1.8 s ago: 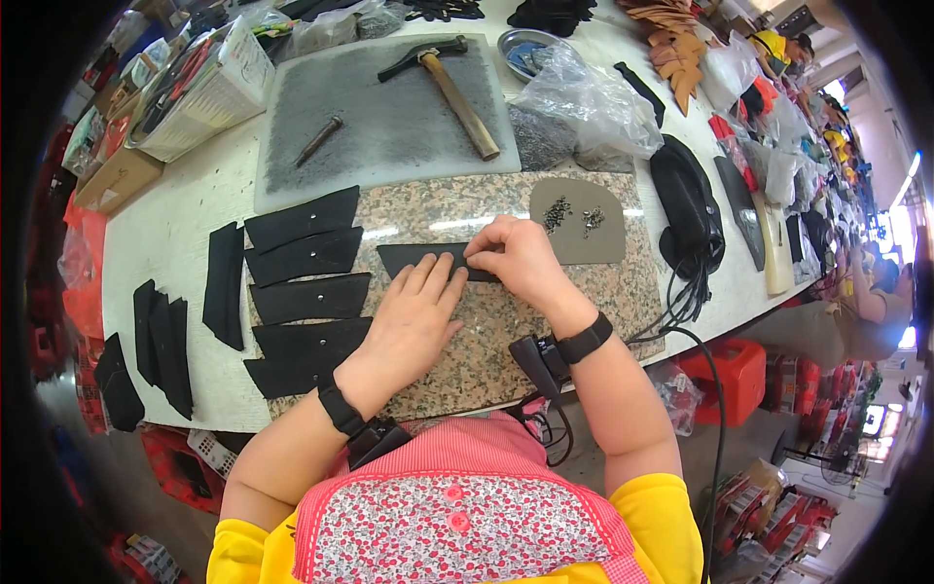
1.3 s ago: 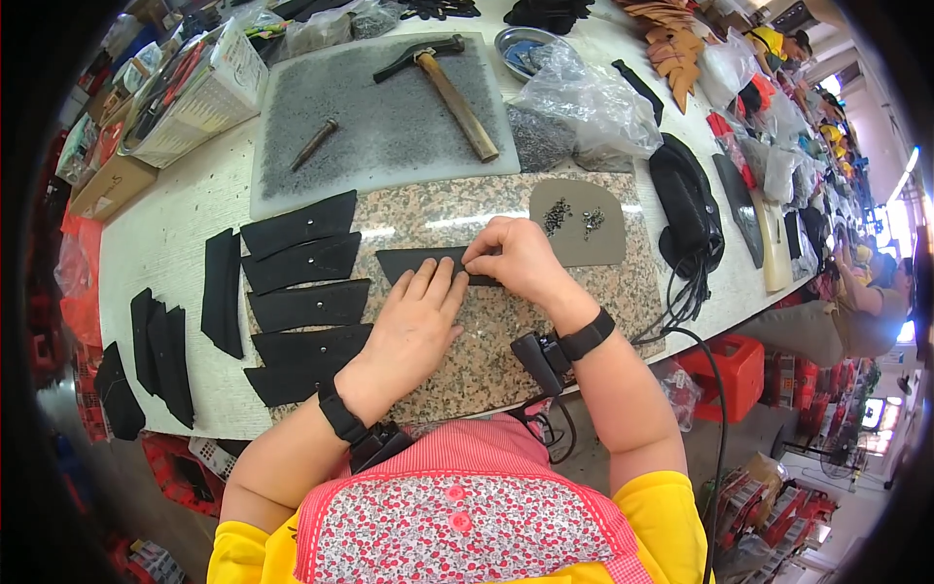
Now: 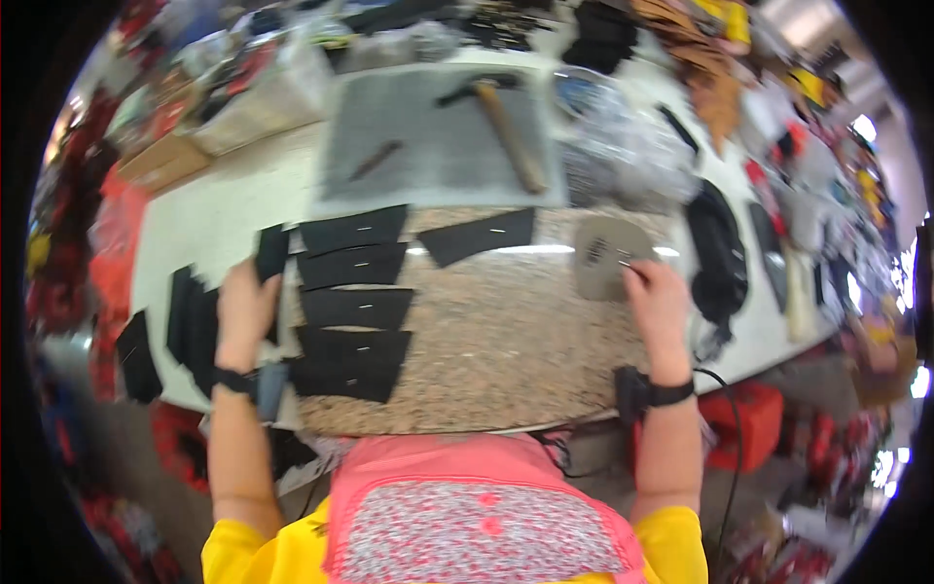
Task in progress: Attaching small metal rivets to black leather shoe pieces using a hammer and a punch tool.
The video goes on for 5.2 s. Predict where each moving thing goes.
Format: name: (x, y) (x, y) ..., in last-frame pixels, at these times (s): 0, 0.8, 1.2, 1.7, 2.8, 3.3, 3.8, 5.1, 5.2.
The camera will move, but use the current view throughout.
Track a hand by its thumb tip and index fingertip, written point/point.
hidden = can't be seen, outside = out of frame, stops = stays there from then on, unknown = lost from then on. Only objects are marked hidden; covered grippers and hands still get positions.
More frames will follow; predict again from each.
black leather shoe piece: (270, 270) (474, 342) (501, 352) (503, 348) (489, 271) (487, 274) (478, 273) (489, 275) (489, 275)
black leather shoe piece: hidden (269, 285) (269, 285) (269, 285) (269, 285) (269, 285) (269, 285) (256, 269) (302, 284)
left hand: (273, 278)/(254, 262) (466, 342)/(472, 320) (490, 354)/(492, 332) (494, 349)/(491, 335) (476, 309)/(499, 275) (481, 317)/(501, 279) (472, 330)/(492, 288) (256, 285)/(241, 264) (297, 297)/(288, 268)
right hand: (630, 272)/(634, 270) (595, 270)/(598, 266) (512, 351)/(517, 342) (560, 321)/(567, 303) (622, 275)/(622, 272) (587, 285)/(587, 275) (507, 277)/(507, 270) (603, 259)/(606, 255) (603, 256)/(605, 255)

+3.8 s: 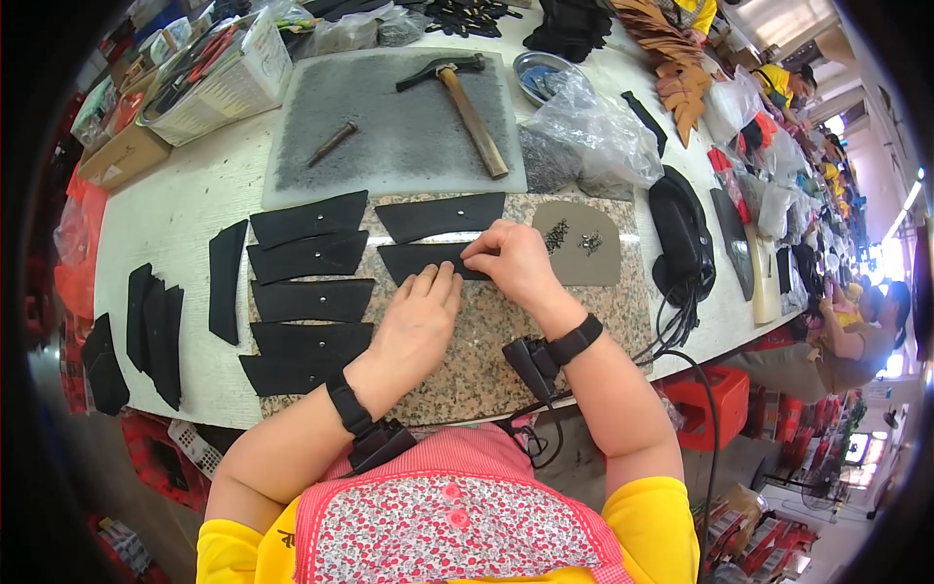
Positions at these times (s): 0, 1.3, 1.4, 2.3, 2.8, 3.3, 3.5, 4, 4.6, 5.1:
black leather shoe piece: (225, 280) (216, 265) (265, 279) (477, 342) (485, 346) (471, 314) (471, 312) (463, 303) (445, 303) (478, 308)
black leather shoe piece: hidden hidden hidden (225, 283) (225, 283) (225, 283) (225, 283) (225, 283) (225, 283) (221, 264)
left hand: (436, 319)/(455, 274) (214, 282)/(198, 259) (256, 291)/(246, 261) (460, 348)/(462, 319) (467, 344)/(464, 326) (456, 347)/(475, 317) (451, 349)/(477, 316) (446, 339)/(470, 308) (469, 339)/(477, 318) (222, 282)/(200, 263)
right hand: (470, 264)/(469, 256) (568, 243)/(570, 240) (567, 241)/(570, 239) (483, 336)/(486, 324) (533, 304)/(544, 284) (590, 255)/(594, 259) (586, 260)/(589, 259) (493, 302)/(489, 292) (497, 307)/(506, 285) (573, 257)/(575, 250)

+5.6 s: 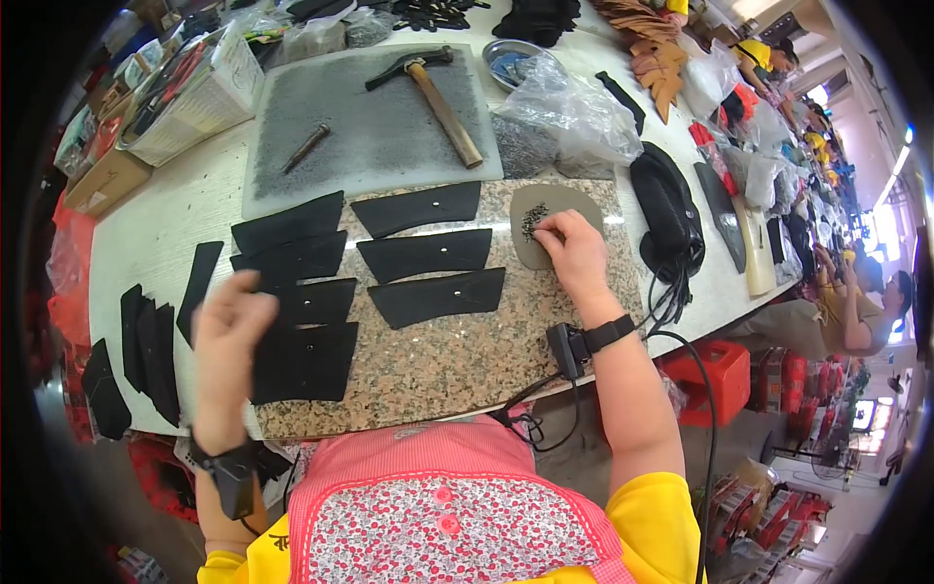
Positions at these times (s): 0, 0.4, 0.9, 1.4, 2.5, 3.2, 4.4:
black leather shoe piece: (263, 299) (432, 335) (447, 329) (457, 341) (445, 329) hidden (436, 330)
left hand: (261, 303)/(255, 281) (423, 333)/(425, 309) (440, 337)/(437, 310) (450, 347)/(448, 320) (435, 367)/(459, 337) (433, 367)/(450, 341) (202, 287)/(201, 273)
right hand: (539, 234)/(541, 228) (532, 250)/(536, 244) (465, 326)/(466, 319) (459, 328)/(487, 298) (557, 257)/(559, 252) (466, 327)/(465, 320) (558, 239)/(559, 235)

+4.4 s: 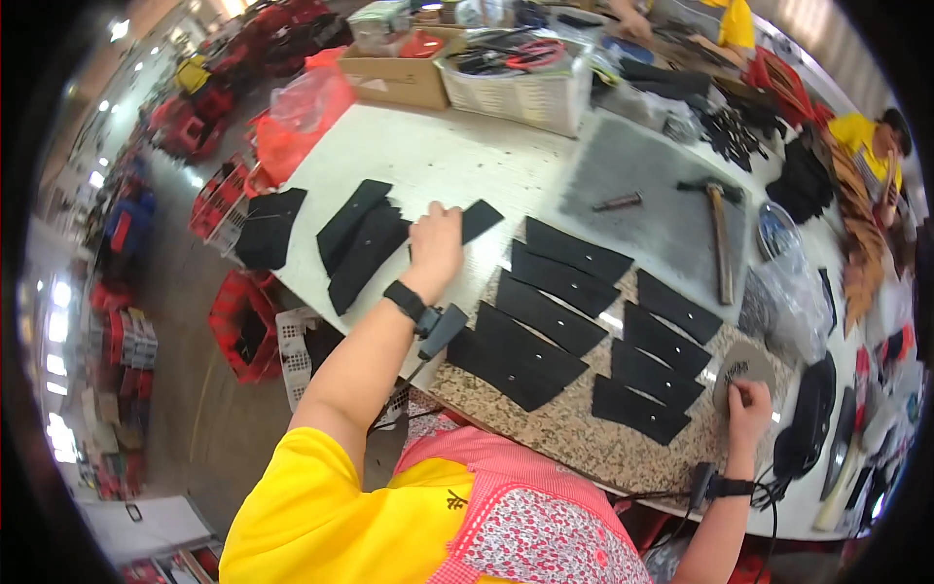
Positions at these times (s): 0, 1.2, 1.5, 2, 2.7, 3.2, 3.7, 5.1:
black leather shoe piece: (464, 228) (666, 431) (656, 445) (615, 452) (625, 437) (616, 438) stops
wooden-handled hammer: (721, 232) (721, 232) (721, 232) (721, 232) (721, 232) (721, 232) (721, 232) (778, 352)
metal punch tool: (617, 201) (617, 201) (617, 201) (617, 201) (617, 201) (617, 201) (617, 201) (549, 227)
left hand: (448, 232)/(453, 221) (642, 438)/(658, 411) (632, 445)/(646, 423) (585, 459)/(616, 455) (581, 451)/(612, 445) (581, 453)/(611, 449) (614, 342)/(631, 328) (566, 245)/(567, 241)
right hand: (736, 390)/(739, 387) (660, 431)/(679, 418) (652, 434)/(685, 424) (757, 384)/(759, 382) (643, 447)/(646, 441) (627, 449)/(630, 445) (655, 423)/(666, 419) (754, 380)/(751, 369)

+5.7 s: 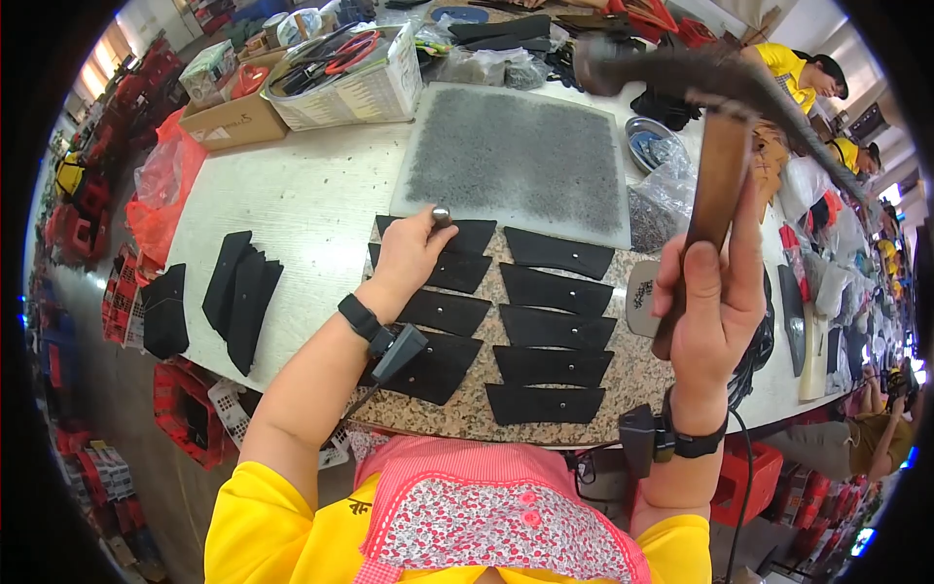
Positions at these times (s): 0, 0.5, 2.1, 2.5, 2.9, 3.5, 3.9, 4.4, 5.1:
wooden-handled hammer: (717, 182) (578, 251) (566, 316) (570, 318) (707, 301) (555, 354) (553, 405) (693, 310) (772, 268)
metal punch tool: (439, 218) (420, 244) (392, 364) (393, 347) (415, 349) (381, 376) (415, 387) (539, 241) (576, 244)
left hand: (449, 230)/(442, 221) (436, 257)/(434, 254) (412, 366)/(410, 354) (417, 354)/(418, 344) (429, 356)/(427, 346) (404, 387)/(402, 376) (424, 396)/(414, 387) (553, 269)/(553, 263) (572, 255)/(569, 246)
right hand: (666, 251)/(699, 176) (584, 292)/(586, 230) (580, 355)/(578, 297) (583, 361)/(582, 305) (637, 378)/(675, 294) (577, 394)/(565, 337) (564, 437)/(543, 388) (680, 355)/(704, 300) (739, 301)/(769, 256)

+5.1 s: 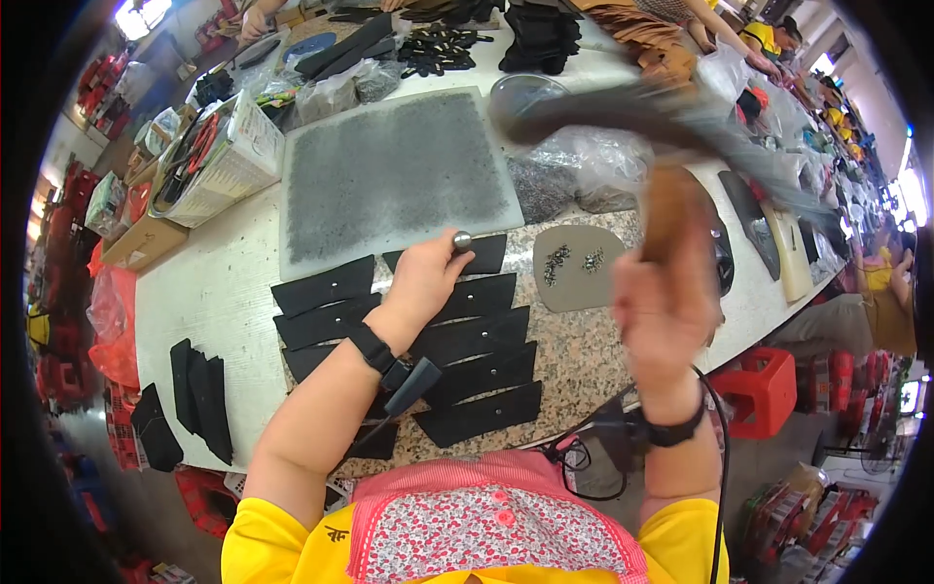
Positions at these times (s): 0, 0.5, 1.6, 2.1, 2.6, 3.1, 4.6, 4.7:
wooden-handled hammer: (667, 204) (614, 259) (689, 308) (657, 328) (619, 388) (712, 380) (438, 152) (435, 154)
metal punch tool: (461, 242) (451, 274) (483, 322) (468, 347) (476, 368) (482, 398) (369, 164) (364, 167)
left hand: (463, 254)/(457, 245) (459, 291)/(458, 284) (487, 333)/(480, 321) (480, 363)/(479, 358) (487, 383)/(483, 375) (491, 410)/(493, 398) (369, 180)/(358, 177) (362, 180)/(353, 179)
right hand: (636, 259)/(661, 190) (623, 297)/(632, 234) (653, 357)/(682, 297) (655, 368)/(672, 313) (623, 417)/(625, 377) (684, 426)/(708, 377) (457, 176)/(439, 145) (463, 178)/(444, 147)

